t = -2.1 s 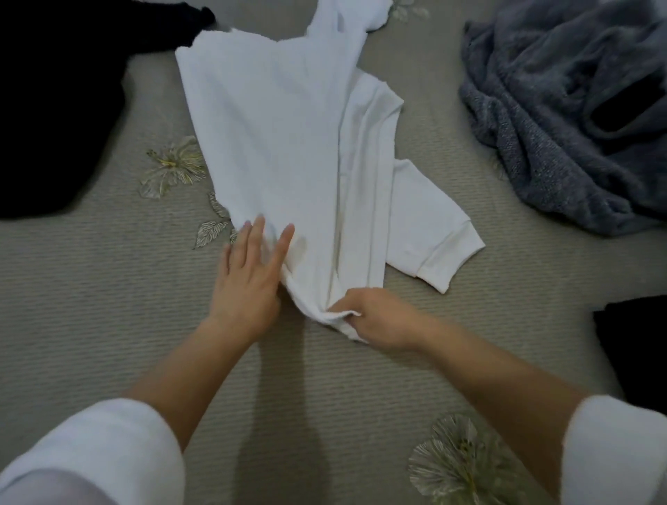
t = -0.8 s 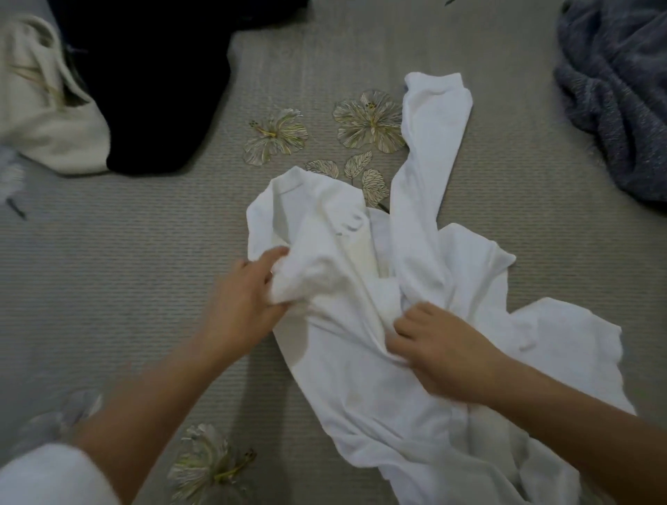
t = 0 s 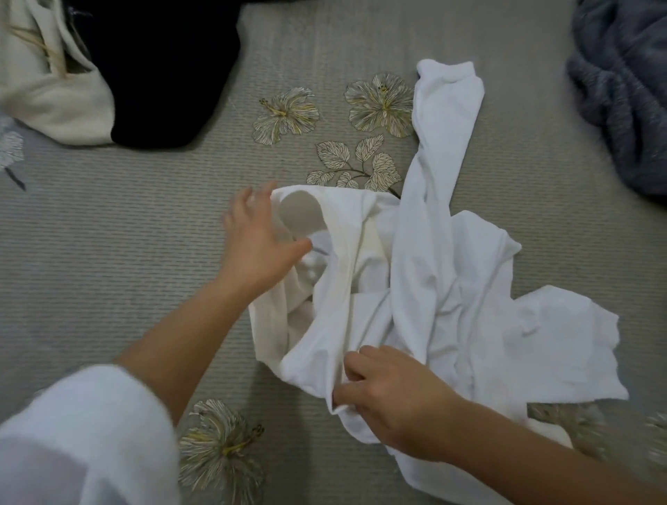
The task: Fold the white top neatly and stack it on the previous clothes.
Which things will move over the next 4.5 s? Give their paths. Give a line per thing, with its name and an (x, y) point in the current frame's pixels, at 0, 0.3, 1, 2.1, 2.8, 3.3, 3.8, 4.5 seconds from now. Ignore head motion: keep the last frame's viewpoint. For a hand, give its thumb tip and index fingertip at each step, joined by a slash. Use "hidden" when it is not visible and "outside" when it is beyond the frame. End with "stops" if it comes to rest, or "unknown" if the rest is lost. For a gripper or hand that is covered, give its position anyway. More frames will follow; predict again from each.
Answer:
white long-sleeved sweatshirt: (406, 318) (426, 322) hidden hidden hidden hidden hidden (369, 305)
left hand: (306, 239)/(272, 182) (258, 208)/(266, 213) unknown
right hand: (355, 409)/(342, 421) (418, 358)/(414, 369) unknown

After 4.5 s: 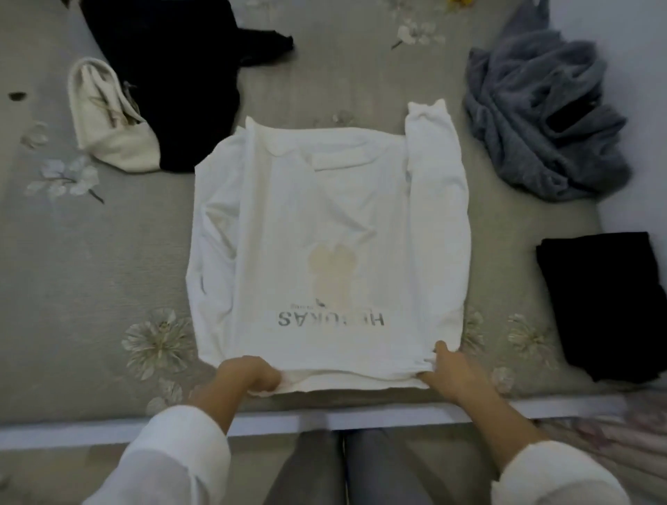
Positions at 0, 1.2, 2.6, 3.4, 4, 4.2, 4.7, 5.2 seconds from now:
white long-sleeved sweatshirt: (331, 255) (347, 262) (338, 236) (337, 214) (338, 207) (338, 208) (337, 211) (347, 224)
left hand: (271, 375)/(258, 375) (354, 297)/(332, 271) (263, 174)/(255, 169) (246, 135)/(243, 138) (250, 147)/(245, 149) (242, 153)/(246, 152) (229, 129)/(228, 128) (339, 205)/(328, 186)
right hand: (417, 368)/(435, 350) (509, 320)/(523, 323) (389, 162)/(396, 163) (422, 147)/(425, 158) (420, 144)/(425, 151) (422, 157)/(431, 159) (434, 141)/(431, 147) (402, 200)/(407, 182)

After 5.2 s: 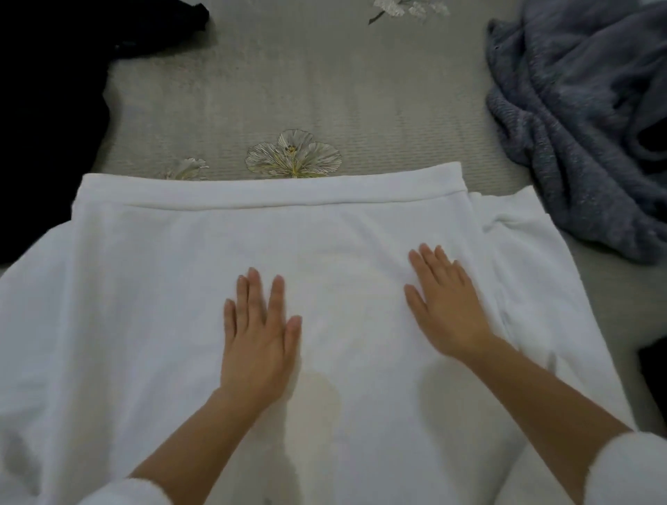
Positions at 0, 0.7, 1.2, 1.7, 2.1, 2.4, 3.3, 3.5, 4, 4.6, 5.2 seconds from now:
white long-sleeved sweatshirt: (313, 354) (378, 471) outside outside (331, 443) (320, 437) (314, 393) (306, 393) (302, 394) (293, 398) (295, 383)
left hand: (294, 319)/(272, 275) outside (524, 467)/(541, 465) (574, 337)/(594, 310) (294, 374)/(290, 382) (317, 377)/(320, 407) (231, 256)/(203, 228) (243, 269)/(227, 223) (199, 228)/(178, 234) (173, 242)/(173, 248) (286, 287)/(281, 243)
right hand: (409, 284)/(414, 248) outside outside outside outside outside (419, 379)/(445, 373) (389, 376)/(430, 352) (384, 375)/(433, 359) (440, 341)/(456, 357) (337, 442)/(345, 444)

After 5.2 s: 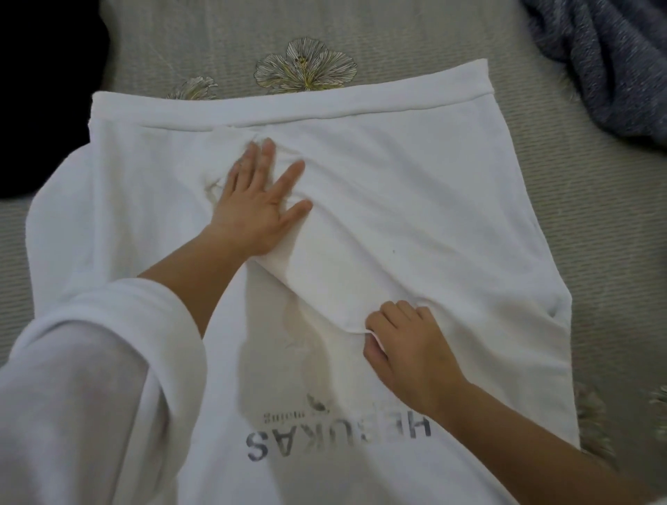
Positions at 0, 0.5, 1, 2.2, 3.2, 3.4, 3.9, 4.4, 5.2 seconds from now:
white long-sleeved sweatshirt: (323, 292) (315, 296) (283, 315) (284, 320) (330, 332) (342, 327) (360, 329) (355, 372) (344, 392)
left hand: (307, 202)/(298, 159) (205, 224)/(174, 175) (7, 344)/(22, 340) outside/(175, 455) outside/(233, 448) outside/(263, 455) (244, 433)/(205, 384) (166, 392)/(166, 373) outside
right hand: (367, 339)/(375, 342) (328, 332)/(334, 265) (194, 386)/(183, 305) (197, 288)/(224, 285) (421, 184)/(405, 148) (458, 249)/(458, 249) (484, 250)/(483, 242) outside (231, 502)/outside

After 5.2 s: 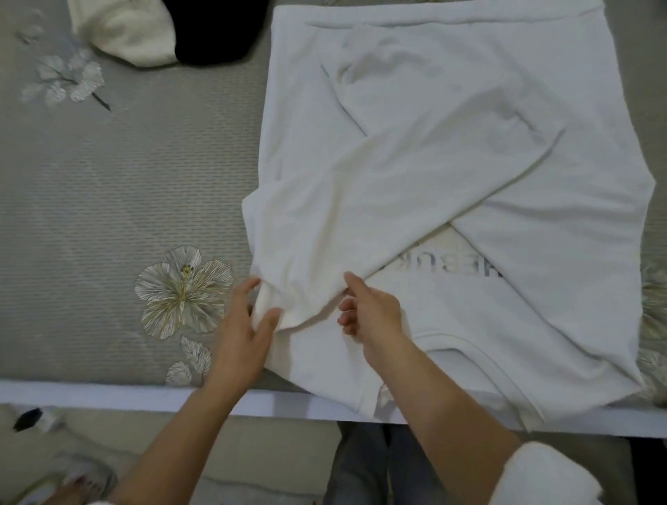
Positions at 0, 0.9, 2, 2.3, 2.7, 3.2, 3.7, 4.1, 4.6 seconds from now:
white long-sleeved sweatshirt: (443, 208) (431, 213) (474, 249) (452, 206) (441, 169) (447, 167) (457, 159) (457, 159) (432, 175)
left hand: (279, 306)/(259, 275) (332, 419)/(359, 343) (378, 297)/(373, 312) (368, 147)/(344, 162) (362, 45)/(349, 59) (318, 102)/(311, 110) (327, 102)/(299, 80) (392, 175)/(378, 144) (493, 218)/(460, 180)
right hand: (343, 278)/(343, 296) (585, 437)/(546, 358) (610, 300)/(638, 314) (582, 147)/(607, 162) (564, 39)/(567, 54) (572, 114)/(576, 124) (596, 99)/(602, 91) (560, 153)/(569, 123) (616, 200)/(651, 190)

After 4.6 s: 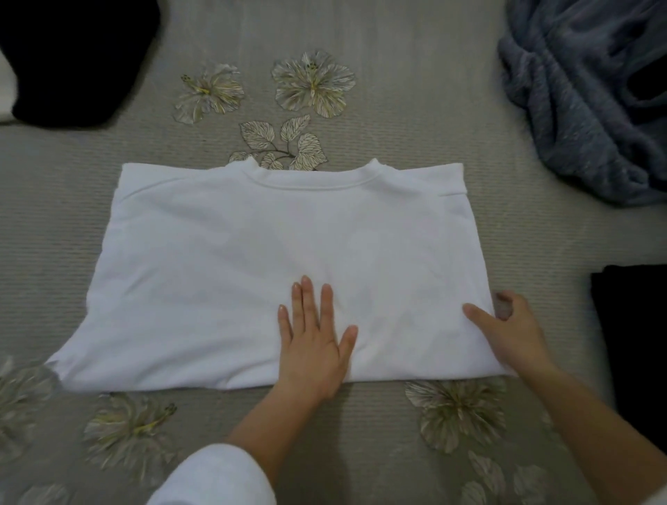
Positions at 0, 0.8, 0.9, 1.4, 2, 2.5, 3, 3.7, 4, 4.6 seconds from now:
white long-sleeved sweatshirt: (292, 276) (176, 284) (149, 283) (150, 275) (167, 289) (167, 328) (167, 328) (167, 328) (163, 334) (219, 400)
left hand: (350, 323)/(318, 284) (157, 277)/(198, 269) (95, 281)/(149, 270) (81, 331)/(88, 321) (35, 356)/(51, 332) (47, 384)/outside (138, 456)/(66, 443) (107, 357)/(60, 332) (94, 409)/(10, 432) (126, 425)/(132, 413)
right hand: (463, 306)/(497, 292) (250, 260)/(244, 244) (179, 262)/(178, 240) (113, 294)/(120, 273) (213, 339)/(269, 304) (194, 288)/(210, 261) (201, 330)/(192, 281) (218, 277)/(211, 241) (234, 268)/(272, 229) (304, 389)/(315, 385)

